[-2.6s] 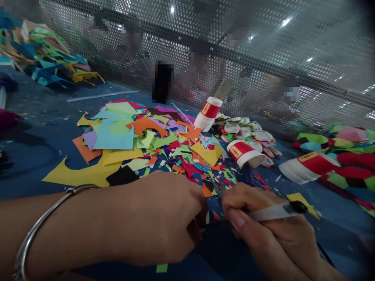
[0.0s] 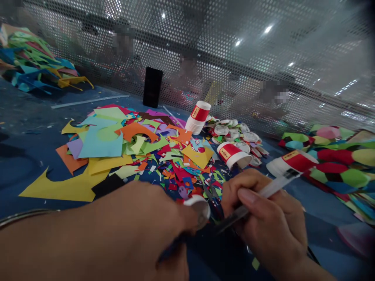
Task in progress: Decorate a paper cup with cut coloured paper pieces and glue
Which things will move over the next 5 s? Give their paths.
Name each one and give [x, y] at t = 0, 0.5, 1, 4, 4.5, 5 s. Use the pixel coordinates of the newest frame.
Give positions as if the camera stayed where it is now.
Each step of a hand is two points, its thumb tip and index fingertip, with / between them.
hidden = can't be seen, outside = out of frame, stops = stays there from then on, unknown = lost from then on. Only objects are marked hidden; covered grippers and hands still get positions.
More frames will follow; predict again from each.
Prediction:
cut-off red and white paper cup base: [197, 211] [188, 202] [196, 204] hidden [189, 197] [189, 197]
clear pen with black tip: [258, 199] [269, 198] [272, 202] hidden hidden [260, 197]
left hand: [171, 236]/[182, 241] [187, 214]/[193, 211] [195, 232]/[200, 230] [151, 84]/[149, 83] [143, 79]/[139, 78] [177, 116]/[172, 122]
right hand: [234, 187]/[230, 210] [251, 182]/[242, 197] [252, 184]/[243, 203] unknown

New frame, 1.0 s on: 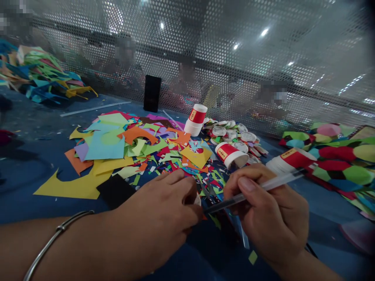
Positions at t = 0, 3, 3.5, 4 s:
cut-off red and white paper cup base: [196, 203] hidden [189, 196] [189, 196]
clear pen with black tip: [255, 192] hidden hidden [247, 189]
left hand: [190, 225]/[195, 224] [150, 90]/[149, 90] [143, 86]/[139, 85] [173, 119]/[168, 124]

